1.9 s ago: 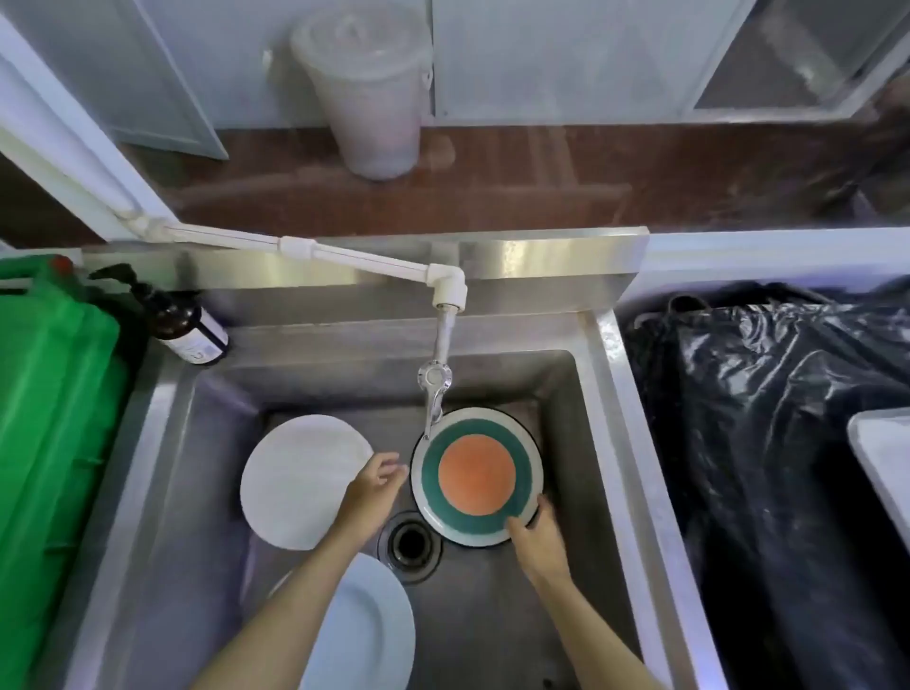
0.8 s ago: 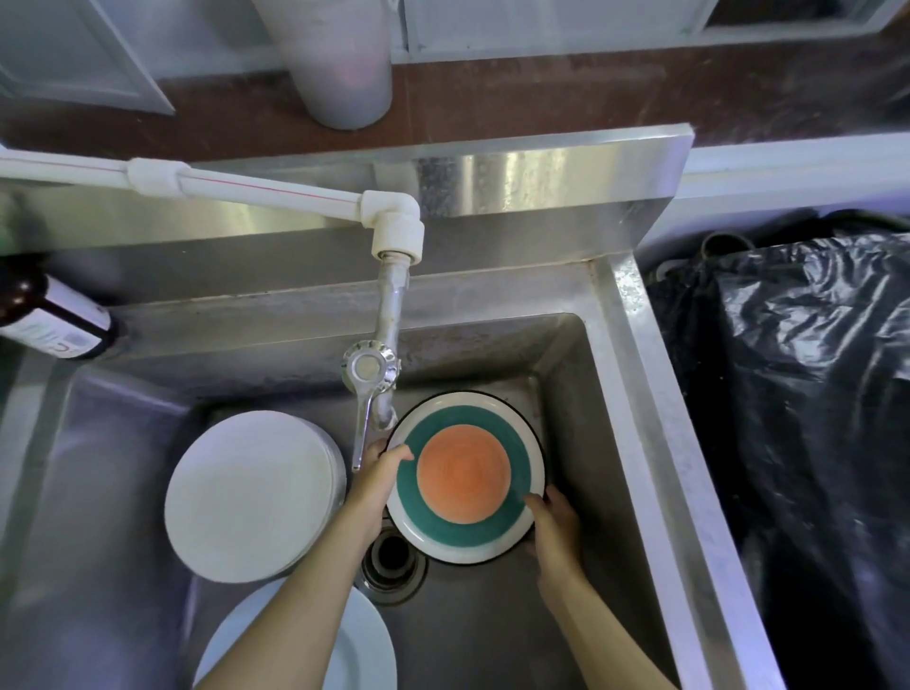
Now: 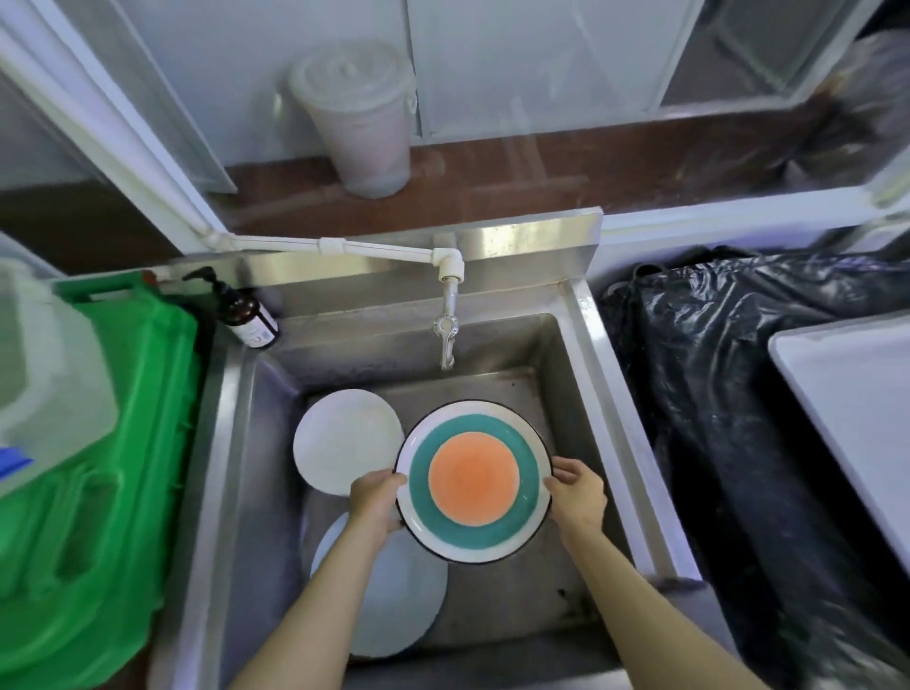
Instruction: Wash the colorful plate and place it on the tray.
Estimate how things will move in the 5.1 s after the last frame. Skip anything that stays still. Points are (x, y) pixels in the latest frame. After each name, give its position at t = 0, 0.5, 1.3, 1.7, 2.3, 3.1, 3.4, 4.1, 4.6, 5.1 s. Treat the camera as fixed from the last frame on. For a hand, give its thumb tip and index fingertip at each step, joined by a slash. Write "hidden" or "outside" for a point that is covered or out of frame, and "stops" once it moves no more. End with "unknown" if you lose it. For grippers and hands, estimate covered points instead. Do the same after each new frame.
teal and orange plate: (473, 481) (475, 501) (503, 469) (514, 465) (527, 453) (533, 447) (523, 443) (470, 525) (479, 555) (463, 600)
left hand: (405, 487)/(405, 479) (378, 533)/(379, 511) (385, 523)/(373, 502) (383, 510)/(377, 510) (385, 494)/(384, 497) (398, 480)/(387, 487) (399, 482)/(393, 477) (400, 603)/(353, 510) (426, 626)/(372, 524) (420, 668)/(351, 563)
right hand: (539, 478)/(548, 466) (579, 487)/(573, 467) (624, 466)/(623, 441) (626, 462)/(639, 447) (638, 446)/(660, 444) (644, 441)/(672, 439) (634, 440)/(653, 432) (539, 448)/(536, 434) (647, 530)/(641, 520) (642, 644)/(708, 620)

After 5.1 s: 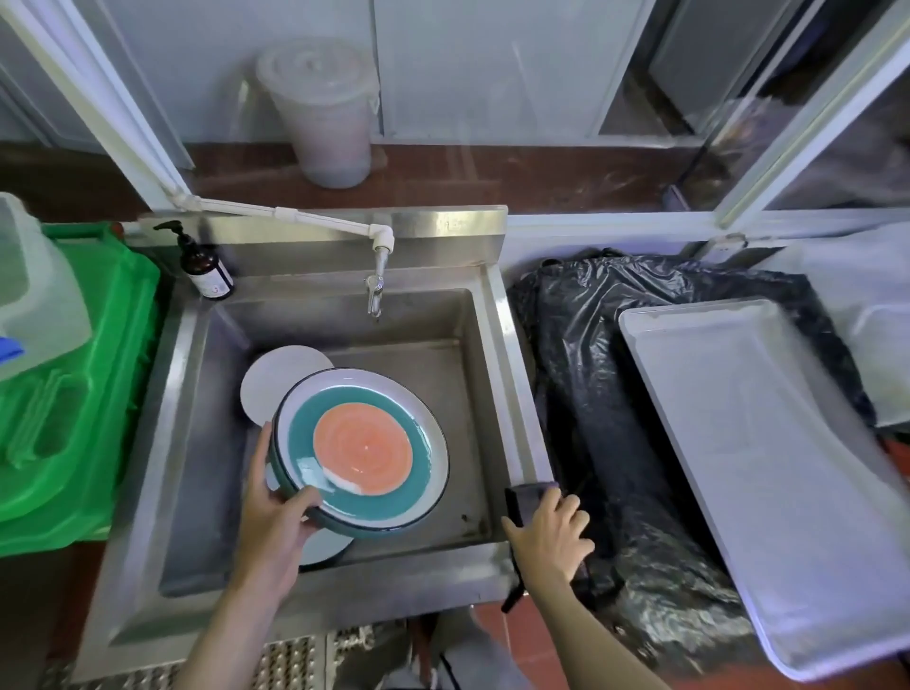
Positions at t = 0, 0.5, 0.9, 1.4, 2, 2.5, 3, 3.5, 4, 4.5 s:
teal and orange plate: (361, 451) (374, 458) (394, 458) (419, 469) (421, 456) (388, 415) (370, 417) (359, 416) (365, 428) (364, 435)
dark gray cloth: (529, 515) (543, 548) (524, 437) (410, 408) (366, 436) (349, 471) (347, 491) (415, 481) (464, 426) (456, 399)
left hand: (327, 495)/(282, 422) (342, 500)/(293, 431) (358, 505)/(314, 432) (384, 515)/(350, 420) (374, 499)/(352, 401) (333, 408)/(343, 398) (316, 405)/(312, 386) (306, 409)/(298, 376) (317, 417)/(307, 383) (314, 419)/(302, 390)
right hand: (502, 520)/(550, 503) (538, 510)/(550, 493) (514, 418)/(516, 398) (399, 414)/(403, 390) (361, 430)/(361, 412) (344, 446)/(346, 438) (365, 504)/(357, 483) (424, 503)/(392, 493) (440, 472)/(430, 468) (441, 444)/(431, 437)

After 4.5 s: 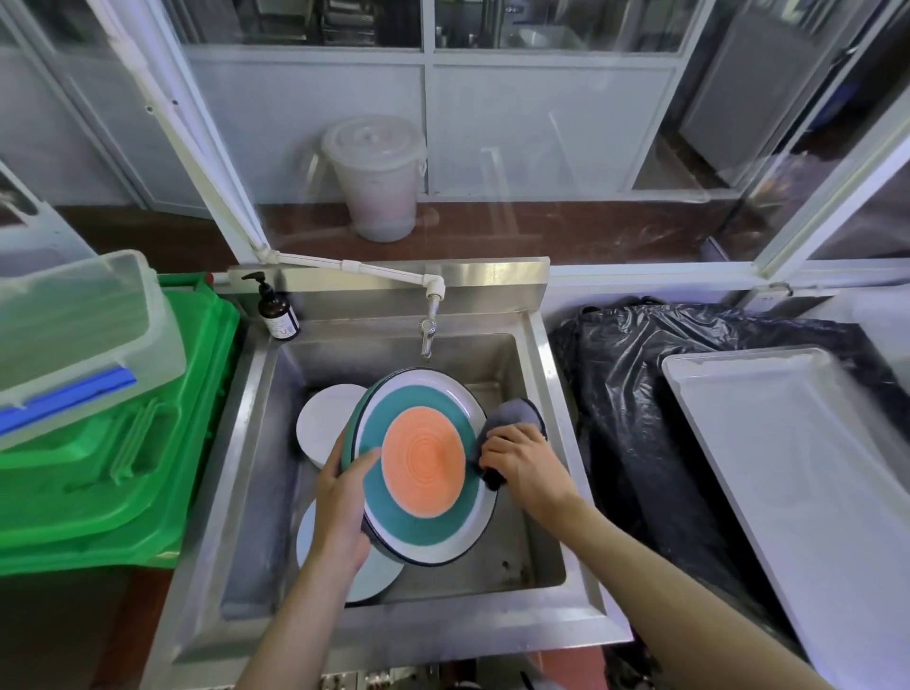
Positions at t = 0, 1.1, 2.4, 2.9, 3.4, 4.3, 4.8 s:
teal and orange plate: (422, 465) (433, 470) (454, 467) (462, 466) (449, 463) (411, 439) (405, 446)
dark gray cloth: (509, 434) (498, 463) (478, 408) (459, 405) (439, 419) (422, 503) (487, 448)
left hand: (379, 448)/(368, 421) (397, 453)/(387, 425) (414, 450)/(408, 420) (419, 435)/(420, 415) (398, 421)/(408, 410) (348, 407)/(359, 403) (348, 407)/(353, 397)
right hand: (490, 480)/(480, 472) (494, 488)/(488, 475) (463, 420)/(462, 393) (448, 418)/(449, 387) (423, 439)/(414, 402) (446, 528)/(407, 493) (498, 508)/(468, 491)

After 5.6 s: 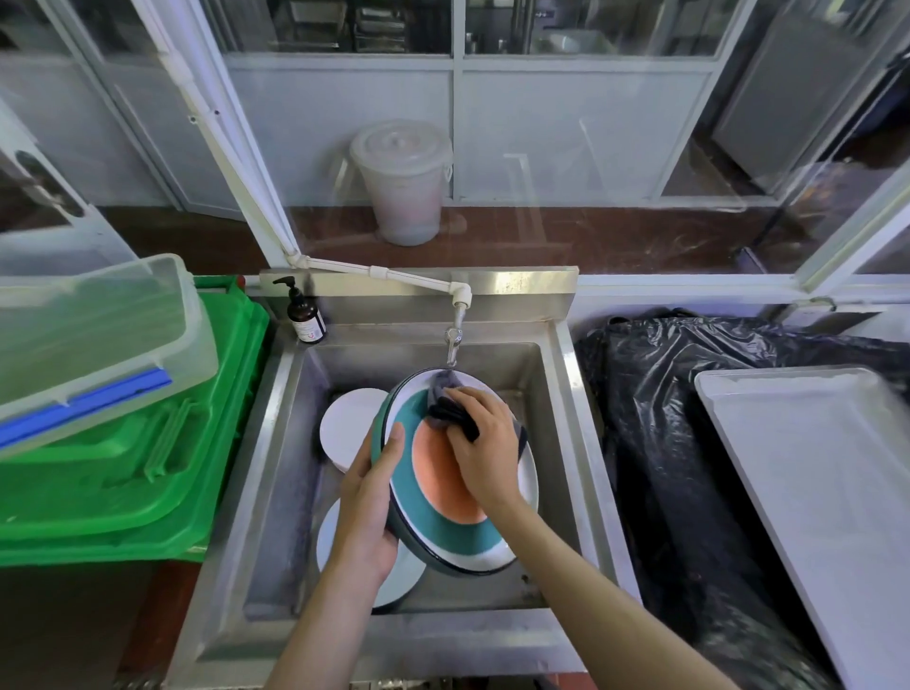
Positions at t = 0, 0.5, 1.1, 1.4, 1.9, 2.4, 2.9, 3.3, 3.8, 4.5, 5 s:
teal and orange plate: (454, 472) (432, 450) (434, 449) (431, 449) (418, 457) (430, 444) (444, 458) (440, 459) (439, 439) (445, 480) (436, 491)
dark gray cloth: (458, 410) (454, 404) (456, 424) (431, 441) (446, 441) (440, 502) (465, 524) (483, 549) (533, 520) (507, 433) (496, 437)
left hand: (404, 428)/(412, 421) (383, 408)/(393, 405) (392, 403)/(398, 396) (389, 406)/(398, 400) (396, 408)/(393, 394) (448, 457)/(419, 421) (378, 467)/(375, 467) (388, 454)/(399, 444) (428, 431)/(409, 361) (452, 478)/(436, 448) (450, 486)/(434, 464)
right hand: (456, 429)/(444, 394) (455, 424)/(445, 386) (454, 437)/(452, 408) (428, 460)/(427, 426) (450, 449)/(454, 432) (422, 419)/(431, 430) (466, 449)/(474, 437) (489, 461)/(486, 445) (556, 440)/(547, 465) (497, 395)/(493, 363) (482, 411)/(481, 359)

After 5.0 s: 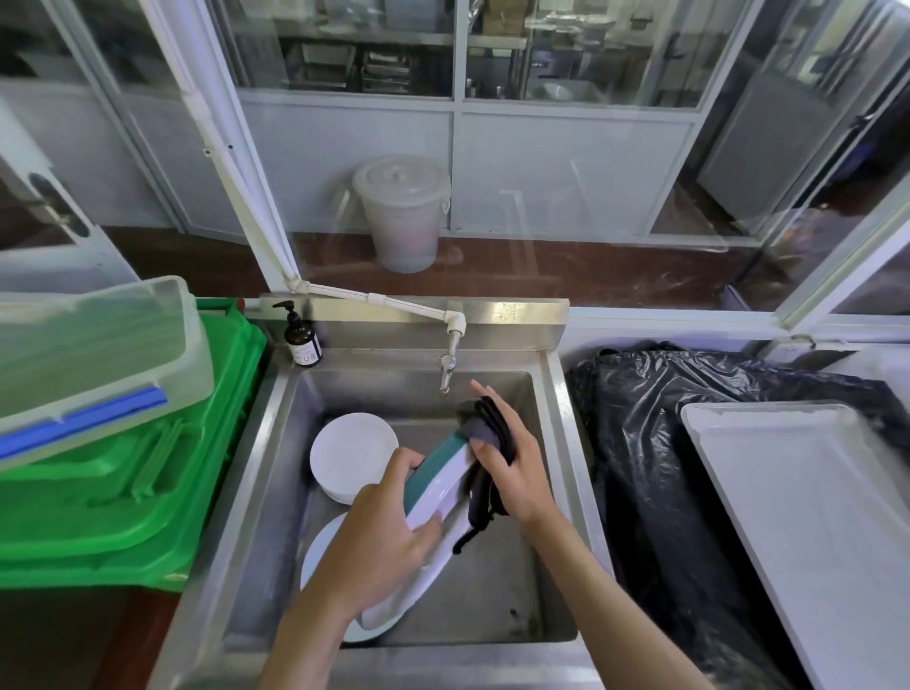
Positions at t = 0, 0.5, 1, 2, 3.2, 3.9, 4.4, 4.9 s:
teal and orange plate: (427, 515) (428, 508) (432, 500) (435, 501) (446, 525) (450, 541) (453, 528) (462, 521)
dark gray cloth: (486, 462) (483, 448) (490, 443) (506, 455) (511, 475) (522, 478) (513, 475) (509, 474)
left hand: (441, 510)/(425, 487) (446, 510)/(426, 487) (435, 508)/(414, 484) (459, 496)/(430, 472) (476, 527)/(440, 512) (442, 550)/(403, 541) (458, 545)/(421, 539) (467, 535)/(437, 525)
right hand: (473, 437)/(473, 386) (474, 421)/(471, 406) (491, 401)/(480, 408) (503, 419)/(494, 419) (499, 439)/(498, 458) (528, 424)/(510, 430) (512, 433)/(498, 441) (496, 442)/(490, 442)

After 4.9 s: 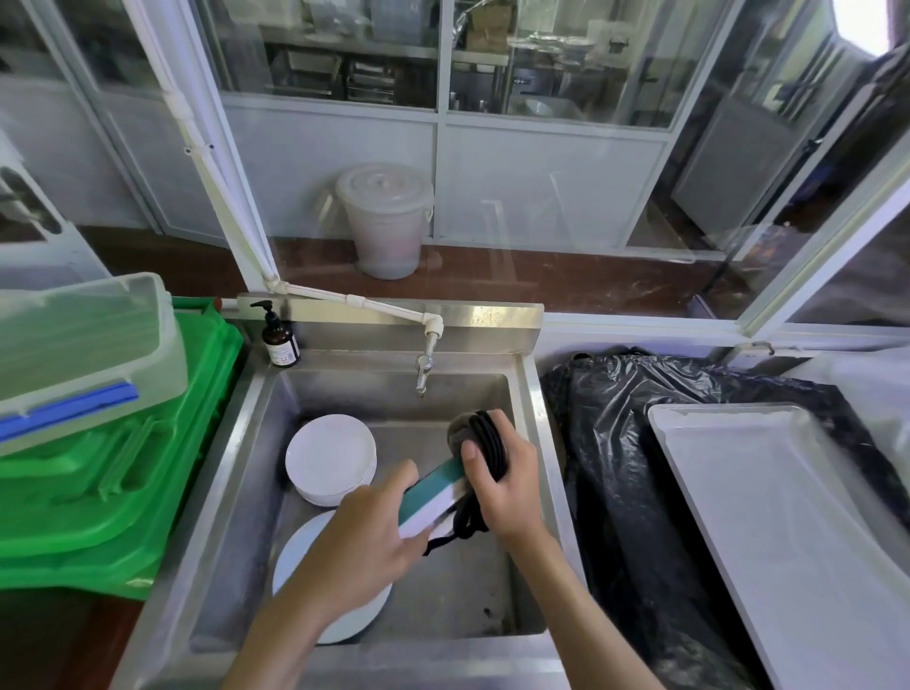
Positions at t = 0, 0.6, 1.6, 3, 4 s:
teal and orange plate: (429, 506) (440, 504) (435, 478) (401, 429) (365, 455)
dark gray cloth: (476, 462) (503, 458) (481, 440) (441, 516) (388, 429)
left hand: (434, 521)/(405, 509) (442, 523)/(407, 511) (442, 492)/(409, 482) (390, 396)/(394, 421) (367, 408)/(376, 427)
right hand: (463, 431)/(459, 432) (505, 421)/(490, 424) (479, 413)/(468, 411) (453, 468)/(429, 487) (375, 410)/(364, 412)

